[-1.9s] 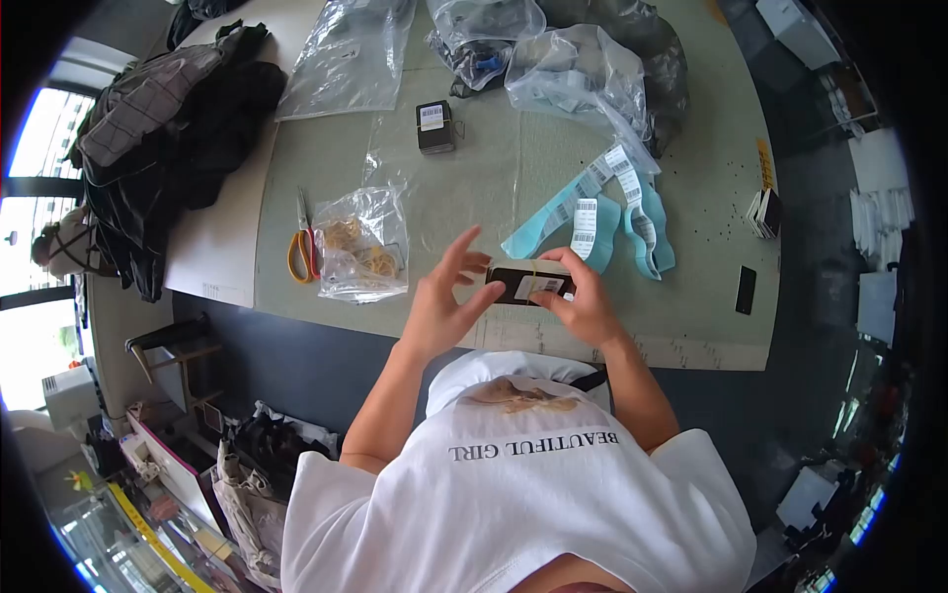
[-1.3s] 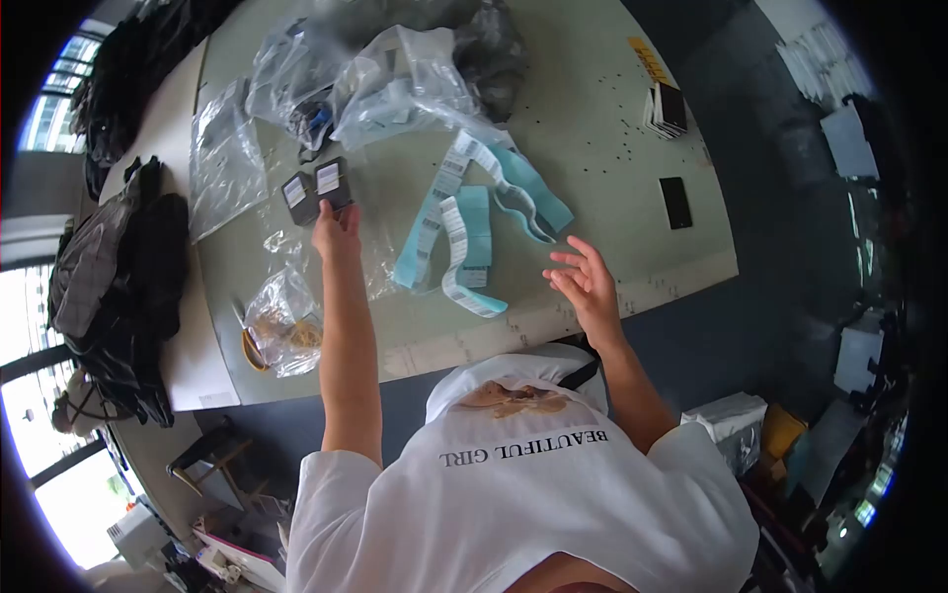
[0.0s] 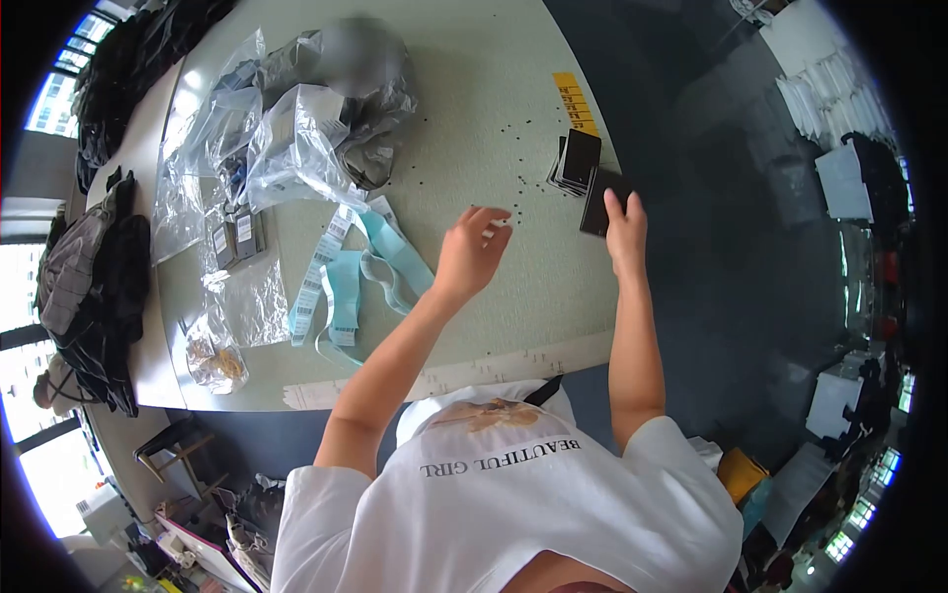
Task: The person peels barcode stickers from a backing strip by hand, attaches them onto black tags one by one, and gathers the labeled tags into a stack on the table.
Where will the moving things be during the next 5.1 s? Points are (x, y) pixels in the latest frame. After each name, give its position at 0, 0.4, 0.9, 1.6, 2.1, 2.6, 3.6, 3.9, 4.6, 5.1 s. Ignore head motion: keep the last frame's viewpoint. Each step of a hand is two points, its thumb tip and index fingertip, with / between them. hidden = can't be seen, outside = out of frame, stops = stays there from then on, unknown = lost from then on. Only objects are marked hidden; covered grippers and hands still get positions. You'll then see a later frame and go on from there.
blue barcode sticker strip: (344, 282) (344, 282) (344, 282) (344, 282) (344, 282) (344, 282) (337, 279) (316, 296) (312, 308) (310, 309)
stack of black tags: hidden hidden (585, 157) (517, 311) hidden hidden (396, 316) (368, 315) (377, 342) (360, 348)
black tag: (604, 205) (587, 158) (589, 149) hidden hidden hidden hidden hidden hidden hidden
left hand: (508, 230)/(509, 214) (565, 161)/(556, 148) (574, 152)/(569, 144) (527, 317)/(516, 292) (470, 345)/(460, 317) (400, 353)/(395, 337) (331, 297)/(308, 286) (346, 339)/(301, 308) (348, 372)/(346, 366) (342, 374)/(337, 357)
right hand: (608, 190)/(616, 198) (585, 153)/(608, 159) (590, 144)/(608, 146) (504, 336)/(505, 295) (455, 352)/(456, 320) (388, 361)/(391, 331) (372, 325)/(377, 315) (341, 329)/(347, 310) (353, 355)/(355, 346) (345, 374)/(341, 357)

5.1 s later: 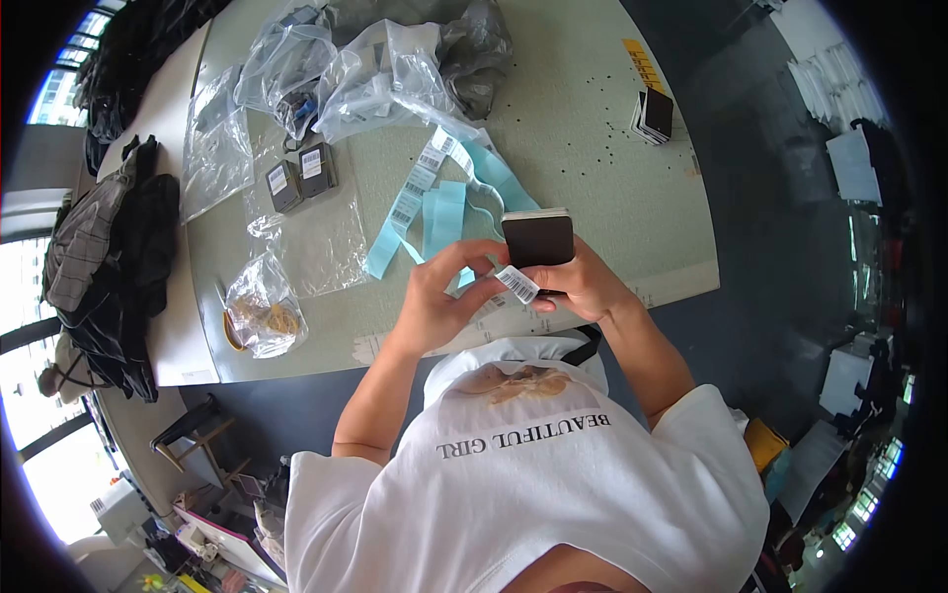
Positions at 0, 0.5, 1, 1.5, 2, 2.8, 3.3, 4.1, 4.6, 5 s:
stack of black tags: (539, 243) (563, 234) (561, 235) (554, 237) (550, 228) (548, 239) (531, 252) (529, 250) (536, 249) (541, 245)
left hand: (504, 281)/(504, 259) (495, 278)/(482, 268) (489, 276)/(477, 276) (477, 258)/(466, 250) (486, 269)/(475, 259) (496, 254)/(495, 257) (511, 247)/(510, 259) unknown
right hand: (521, 273)/(508, 258) (540, 237)/(527, 226) (523, 261)/(520, 231) (518, 260)/(514, 239) (517, 243)/(514, 224) (552, 254)/(521, 220) (526, 276)/(511, 249) (521, 280)/(507, 247) (534, 238)/(519, 241) (533, 239)/(520, 236)

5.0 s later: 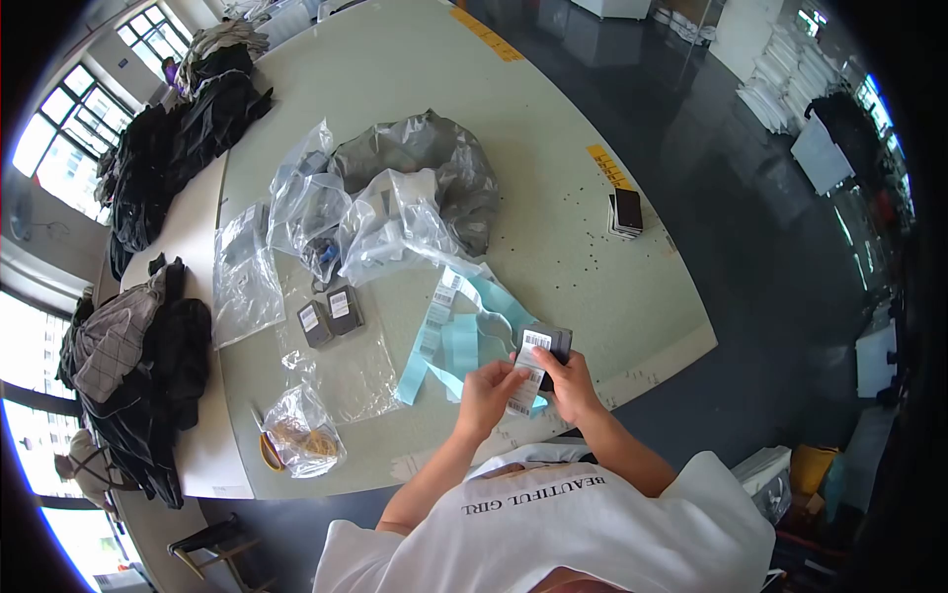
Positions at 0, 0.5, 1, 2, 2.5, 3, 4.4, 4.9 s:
blue barcode sticker strip: (462, 338) (493, 335) (514, 330) (506, 329) (506, 324) stops
stack of black tags: (545, 354) (634, 306) (641, 333) (656, 320) (653, 323) (648, 318) (627, 325) (627, 326)
black tag: hidden (613, 312) (612, 344) (582, 292) stops
left hand: (524, 370)/(524, 374) (609, 353)/(605, 361) (601, 336)/(600, 335) (618, 346)/(613, 351) (617, 332)/(616, 325) (610, 323)/(610, 329) (616, 317)/(613, 327) (616, 316)/(613, 328)
right hand: (537, 351)/(527, 351) (626, 311)/(612, 300) (626, 344)/(622, 327) (630, 334)/(634, 306) (629, 336)/(632, 308) (637, 324)/(632, 303) (619, 346)/(609, 329) (618, 346)/(609, 330)

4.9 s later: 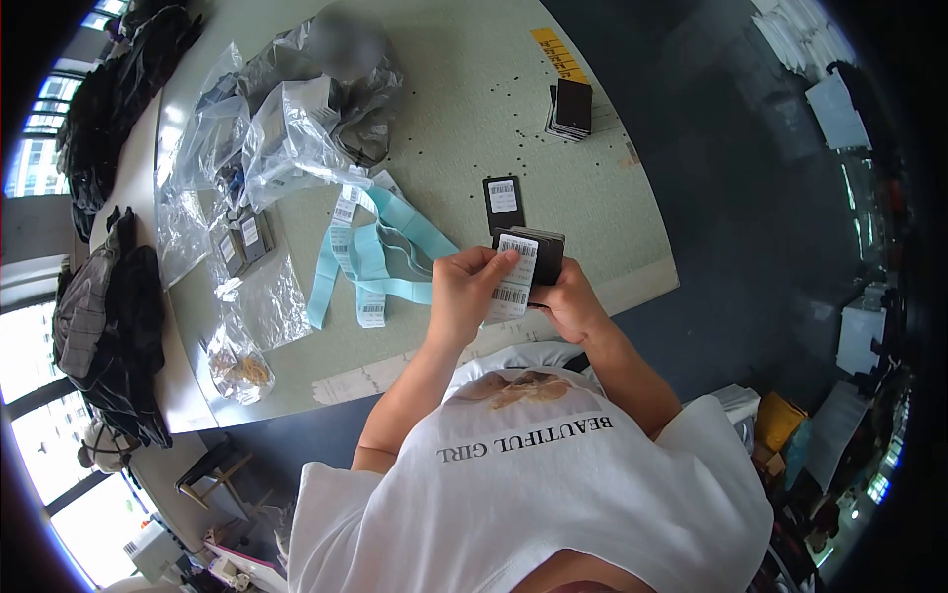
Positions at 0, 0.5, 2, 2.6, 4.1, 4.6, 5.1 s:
blue barcode sticker strip: (370, 256) (369, 256) (350, 262) (350, 262) (370, 251) stops
stack of black tags: (535, 262) (532, 265) (524, 235) (524, 229) (555, 238) (591, 239) (572, 225)
black tag: hidden hidden (517, 237) (517, 231) (537, 243) (512, 213) (504, 207)
left hand: (513, 253)/(512, 266) (513, 256)/(512, 269) (502, 264)/(499, 263) (496, 264)/(495, 272) (517, 276)/(513, 277) (502, 230)/(502, 229) (509, 249)/(506, 249)
right hand: (518, 289)/(510, 266) (527, 288)/(512, 265) (515, 219)/(499, 221) (515, 214)/(500, 218) (532, 250)/(528, 232) (568, 238)/(569, 231) (530, 239)/(539, 207)

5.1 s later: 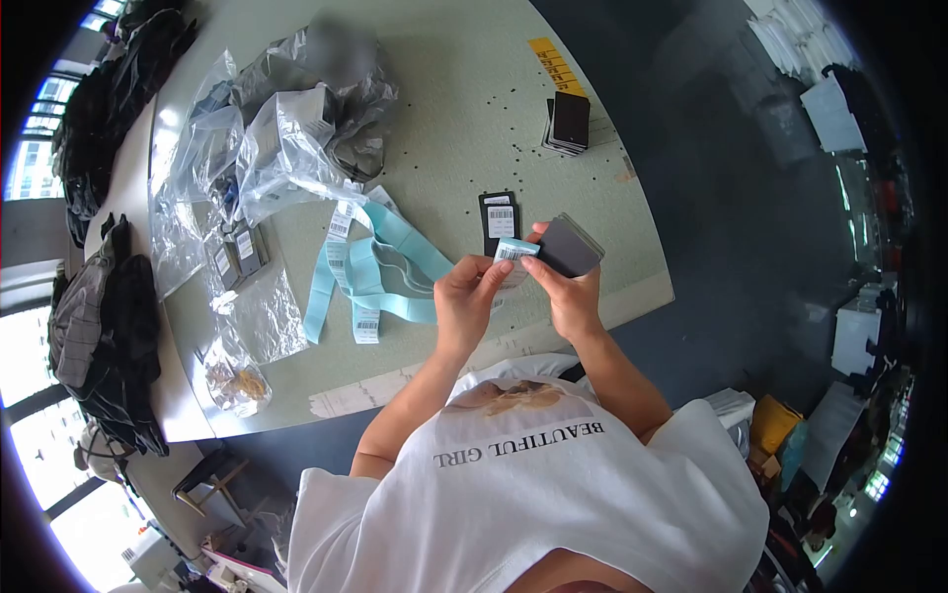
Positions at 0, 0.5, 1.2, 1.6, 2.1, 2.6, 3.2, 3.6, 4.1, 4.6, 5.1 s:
stack of black tags: (569, 248) (558, 251) (531, 274) (532, 273) (539, 264) (541, 263) (578, 256) (563, 256) (546, 263) (533, 272) (533, 272)
black tag: hidden hidden hidden hidden (533, 267) (529, 267) (505, 222) stops
left hand: (506, 270)/(502, 270) (497, 262)/(496, 254) (514, 259)/(507, 280) (512, 257)/(505, 277) (516, 280)/(490, 235) (503, 291)/(493, 281) (502, 285)/(491, 235) (499, 271)/(483, 235) (510, 276)/(513, 274) (515, 268)/(510, 280) (515, 265)/(507, 278)
right hand: (527, 261)/(536, 229) (535, 267)/(532, 234) (516, 296)/(507, 271) (519, 295)/(511, 270) (538, 249)/(521, 251) (526, 272)/(516, 256) (561, 252)/(555, 237) (525, 269)/(532, 236) (542, 284)/(526, 247) (525, 295)/(511, 264) (523, 295)/(511, 269)

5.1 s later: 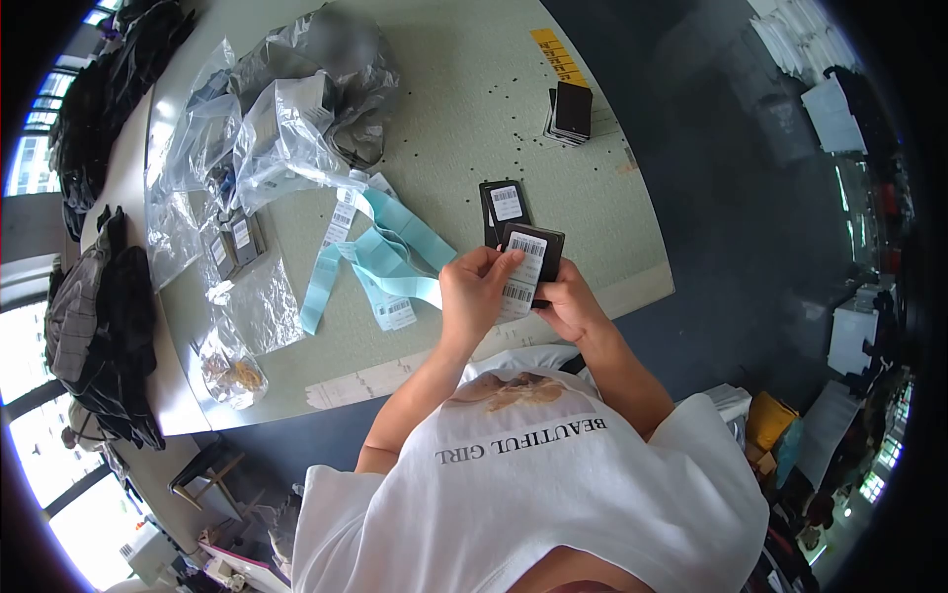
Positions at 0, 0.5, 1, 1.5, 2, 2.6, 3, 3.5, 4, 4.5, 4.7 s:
blue barcode sticker strip: (382, 256) (384, 258) (387, 264) (388, 262) (389, 262) (390, 262) (394, 261) stops
stack of black tags: (535, 261) (543, 256) (544, 246) (588, 243) (573, 235) (559, 249) (538, 258) (536, 260) (535, 259) (567, 233) (557, 243)
black tag: hidden (537, 258) (537, 251) (515, 217) stops
black tag: hidden hidden hidden hidden hidden hidden hidden hidden (532, 262) (550, 242) (539, 254)
left hand: (517, 253)/(509, 266) (527, 268)/(509, 236) (476, 268)/(474, 263) (495, 253)/(487, 258) (514, 274)/(494, 226) (496, 254)/(495, 247) (523, 255)/(517, 268) (521, 255)/(515, 264) (516, 256)/(507, 260) (493, 274)/(491, 263) (508, 279)/(499, 277)
right hand: (525, 283)/(513, 257) (546, 242)/(521, 239) (531, 248)/(519, 227) (581, 241)/(567, 225) (536, 252)/(545, 215) (540, 261)/(534, 231) (528, 276)/(510, 244) (530, 285)/(513, 252) (539, 253)/(515, 244) (551, 233)/(537, 216) (538, 250)/(526, 229)

